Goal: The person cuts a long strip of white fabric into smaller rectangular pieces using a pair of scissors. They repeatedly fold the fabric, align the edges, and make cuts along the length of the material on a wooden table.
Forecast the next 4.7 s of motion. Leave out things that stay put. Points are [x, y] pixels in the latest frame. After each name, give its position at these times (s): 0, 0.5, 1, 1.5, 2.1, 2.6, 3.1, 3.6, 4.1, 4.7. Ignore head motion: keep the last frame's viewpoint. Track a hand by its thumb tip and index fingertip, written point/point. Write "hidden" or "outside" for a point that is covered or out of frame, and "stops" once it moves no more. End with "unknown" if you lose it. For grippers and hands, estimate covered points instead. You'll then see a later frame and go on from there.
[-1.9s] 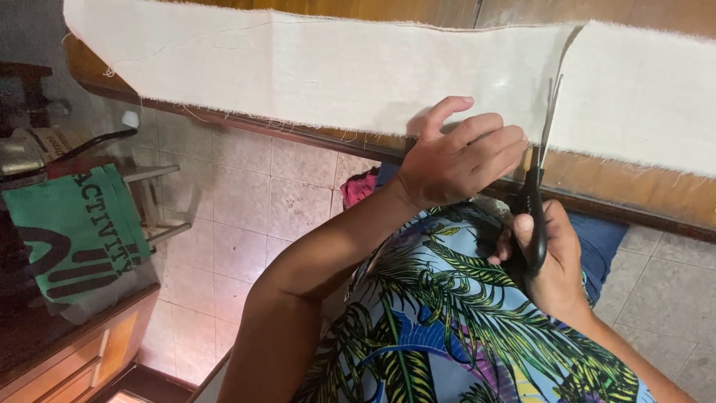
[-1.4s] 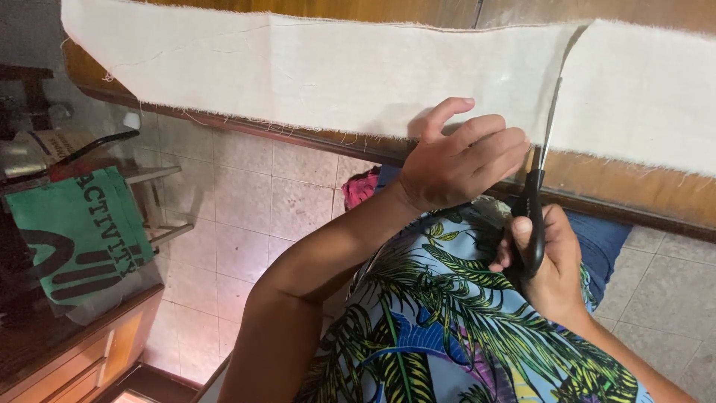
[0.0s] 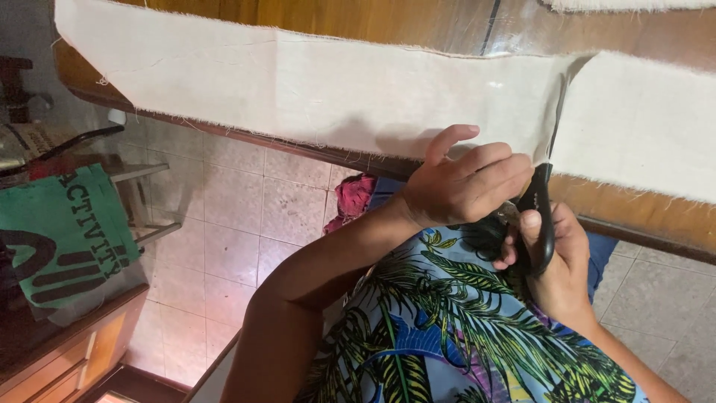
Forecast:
black-handled scissors: [541, 179] [547, 176] [541, 169] [541, 174] [562, 163] [563, 158] [561, 157] [561, 155] [570, 141] outside
long white fabric strip: [319, 92] [310, 91] [293, 77] [308, 77] [310, 71] [304, 70] [302, 70] [302, 73] [303, 74] [290, 88]
thin white fabric scrap: [506, 213] [499, 207] [493, 200] [491, 201] [499, 199] [499, 196] [499, 195] [499, 195] [501, 192] [616, 174]
left hand: [528, 171]/[521, 176] [533, 175]/[523, 171] [617, 59]/[634, 43] [550, 116]/[607, 84] [558, 124]/[637, 86] [554, 125]/[635, 78] [548, 123]/[642, 62] [552, 126]/[635, 63] [554, 126]/[630, 65] [532, 124]/[617, 28]
right hand: [529, 217]/[528, 227] [537, 212]/[534, 225] [524, 212]/[532, 227] [521, 217]/[531, 232] [540, 214]/[535, 218] [543, 209]/[534, 213] [539, 205]/[537, 211] [538, 203]/[537, 211] [550, 187]/[548, 199] [618, 237]/[670, 183]

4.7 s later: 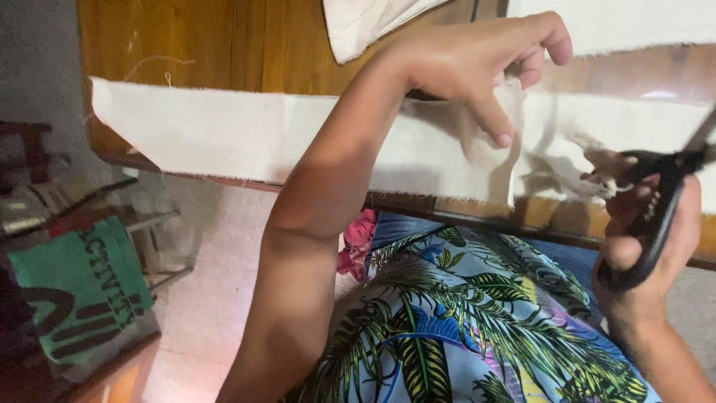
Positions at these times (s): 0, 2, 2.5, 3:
black-handled scissors: [680, 166] hidden hidden outside
long white fabric strip: [296, 139] [566, 109] [537, 113] [574, 124]
left hand: [506, 150]/[561, 68] [358, 49]/[353, 40] [362, 59]/[350, 56] [343, 78]/[335, 72]

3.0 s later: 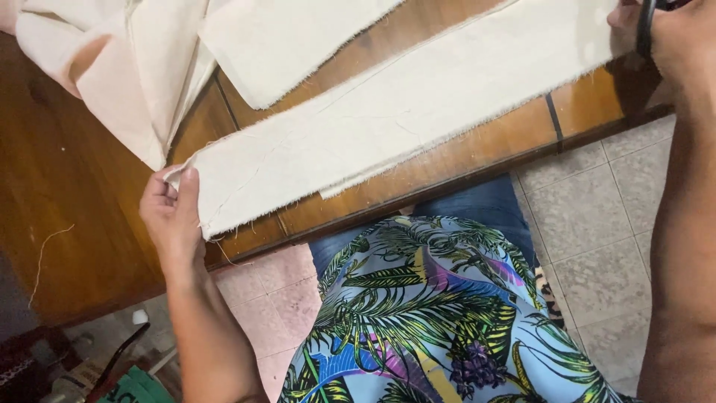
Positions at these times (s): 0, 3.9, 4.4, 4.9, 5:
black-handled scissors: [654, 11] hidden hidden [418, 128] [382, 140]
left hand: [189, 171]/[186, 168] [260, 201]/[260, 206] [280, 215]/[274, 212] [300, 205]/[291, 209] [298, 203]/[290, 207]

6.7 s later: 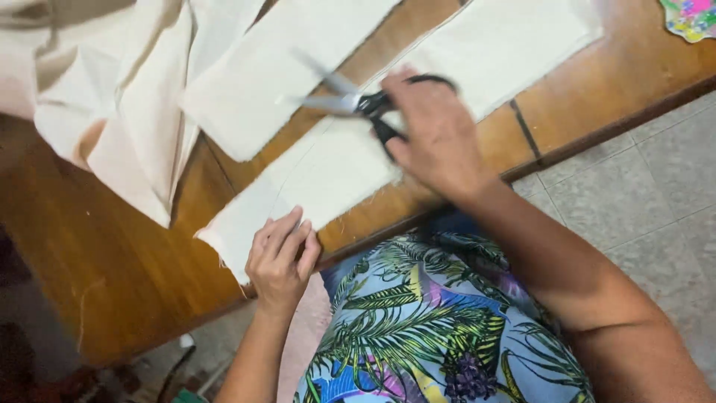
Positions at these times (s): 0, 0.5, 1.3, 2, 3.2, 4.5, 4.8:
black-handled scissors: [367, 105] [646, 7] outside outside outside hidden hidden
long white fabric strip: [397, 123] [397, 123] [388, 137] [384, 142] [387, 151] [425, 119] [385, 132]
thin white fabric scrap: hidden [576, 53] [650, 22] hidden [662, 31] hidden hidden
left hand: [310, 227]/[308, 224] [376, 144]/[371, 129] outside outside outside [426, 136]/[407, 91] [331, 198]/[301, 184]
right hand: [386, 128]/[382, 93] [619, 13]/outside [616, 20]/[655, 4] [571, 48]/[586, 68] [522, 48]/[534, 1] [358, 126]/[365, 75] outside

